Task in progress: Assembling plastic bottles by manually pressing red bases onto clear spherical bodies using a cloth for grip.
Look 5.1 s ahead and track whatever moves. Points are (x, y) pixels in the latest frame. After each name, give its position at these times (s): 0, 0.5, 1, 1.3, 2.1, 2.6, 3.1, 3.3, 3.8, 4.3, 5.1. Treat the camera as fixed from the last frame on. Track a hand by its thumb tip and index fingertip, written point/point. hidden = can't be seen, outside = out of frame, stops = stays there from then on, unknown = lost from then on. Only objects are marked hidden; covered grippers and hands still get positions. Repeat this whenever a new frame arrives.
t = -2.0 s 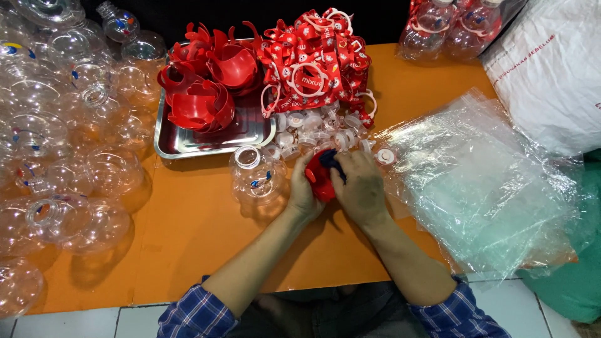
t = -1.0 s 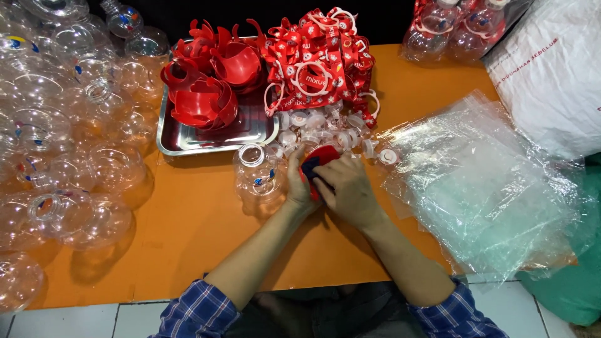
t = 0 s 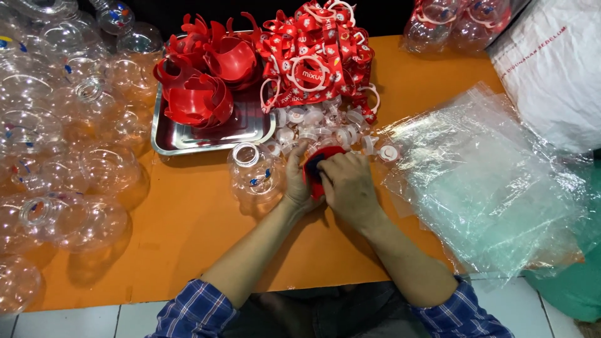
dark blue cloth: (316, 168) (319, 167) (316, 170) (316, 169) (319, 173) (315, 172) (327, 162) (315, 163) (312, 160) (312, 176) (321, 186)
left hand: (308, 143)/(331, 151) (311, 143)/(333, 149) (317, 143)/(333, 154) (317, 148)/(332, 158) (304, 143)/(329, 150) (302, 137)/(324, 147) (302, 139)/(325, 150) (306, 144)/(333, 151) (303, 142)/(328, 153) (315, 139)/(327, 162) (312, 135)/(334, 153)
right hand: (322, 172)/(318, 167) (318, 176)/(317, 161) (317, 173)/(308, 168) (320, 173)/(309, 170) (332, 187)/(323, 178) (326, 190)/(314, 182) (342, 180)/(330, 172) (326, 174)/(314, 172) (320, 168)/(309, 162) (314, 179)/(303, 173) (329, 191)/(316, 181)

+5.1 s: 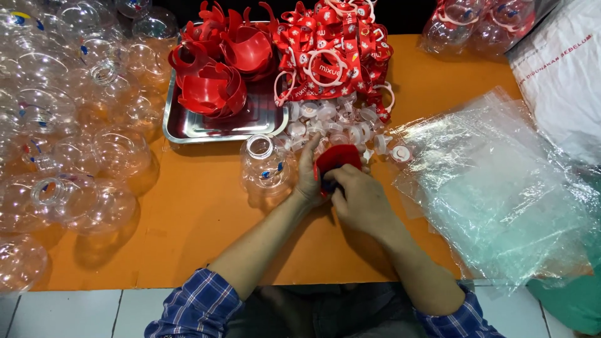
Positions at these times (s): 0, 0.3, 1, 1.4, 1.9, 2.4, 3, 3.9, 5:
dark blue cloth: (329, 184) (332, 212) (325, 171) (338, 151) (343, 152) (344, 149) (344, 151) (325, 158) (321, 171)
left hand: (323, 132)/(345, 151) (312, 130)/(353, 148) (313, 134)/(335, 152) (320, 138)/(340, 145) (318, 140)/(335, 142) (313, 138)/(330, 143) (314, 134)/(334, 138) (312, 138)/(329, 148) (325, 131)/(333, 157)
right hand: (337, 189)/(324, 179) (327, 204)/(311, 190) (324, 171)/(318, 163) (339, 152)/(340, 146) (344, 159)/(341, 153) (343, 164)/(340, 158) (343, 167)/(340, 160) (323, 171)/(317, 167) (316, 173)/(309, 170)

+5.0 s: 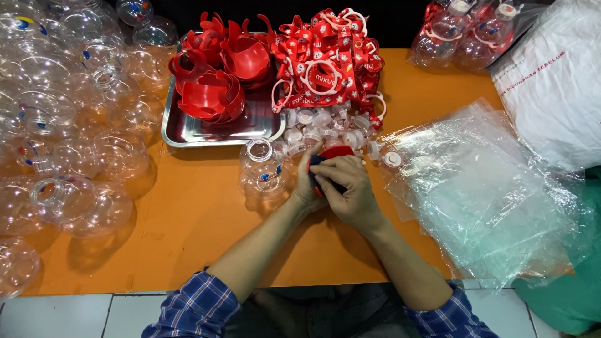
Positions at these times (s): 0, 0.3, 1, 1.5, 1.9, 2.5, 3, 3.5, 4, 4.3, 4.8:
dark blue cloth: (321, 171) (322, 169) (341, 158) (326, 189) (338, 160) (328, 149) (320, 168) (317, 162) (320, 167) (323, 181) (323, 186)
left hand: (325, 133)/(333, 158) (328, 133)/(334, 162) (318, 140)/(336, 145) (319, 136)/(337, 149) (324, 138)/(340, 149) (305, 134)/(331, 145) (303, 134)/(325, 151) (310, 132)/(318, 158) (309, 137)/(327, 152) stops
right hand: (317, 173)/(309, 170) (318, 172)/(311, 167) (335, 173)/(338, 157) (325, 194)/(314, 188) (343, 176)/(338, 162) (331, 157)/(333, 151) (319, 174)/(313, 168) (313, 169)/(305, 160) (323, 173)/(318, 166) (328, 187)/(320, 183) (318, 195)/(309, 191)

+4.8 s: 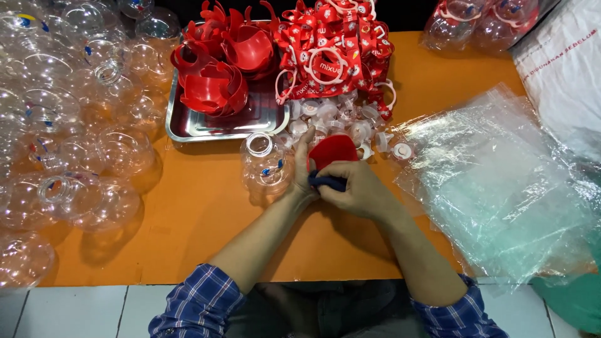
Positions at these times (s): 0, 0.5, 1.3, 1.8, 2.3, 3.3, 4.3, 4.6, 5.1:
dark blue cloth: (327, 182) (328, 159) (329, 174) (341, 152) (316, 170) (324, 175) (326, 161) (316, 167) (343, 160)
left hand: (313, 131)/(330, 148) (319, 130)/(339, 144) (314, 129)/(335, 137) (322, 132)/(337, 139) (334, 128)/(340, 149) (318, 133)/(330, 141) (326, 134)/(334, 147) (333, 137)/(333, 154) (325, 141)/(337, 147)
right hand: (322, 191)/(313, 188) (324, 163)/(321, 155) (322, 180)/(320, 172) (340, 159)/(342, 148) (312, 173)/(305, 168) (329, 179)/(323, 176) (326, 165)/(324, 156) (314, 177)/(311, 170) (345, 168)/(349, 161)

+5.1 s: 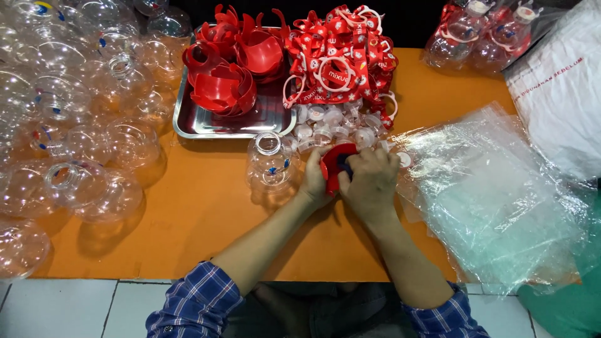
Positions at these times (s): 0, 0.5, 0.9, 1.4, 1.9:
red plastic bottle base: (338, 166) (337, 165) (335, 163) (365, 147) (362, 152)
dark blue cloth: (345, 164) (346, 158) (337, 184) (379, 163) (397, 164)
left hand: (329, 145)/(340, 152) (327, 144)/(336, 151) (336, 134)/(345, 146) (340, 138)/(356, 144) (352, 140)/(365, 142)
right hand: (347, 172)/(350, 165) (346, 168)/(348, 158) (332, 190)/(322, 182) (366, 157)/(369, 151) (386, 149)/(383, 143)

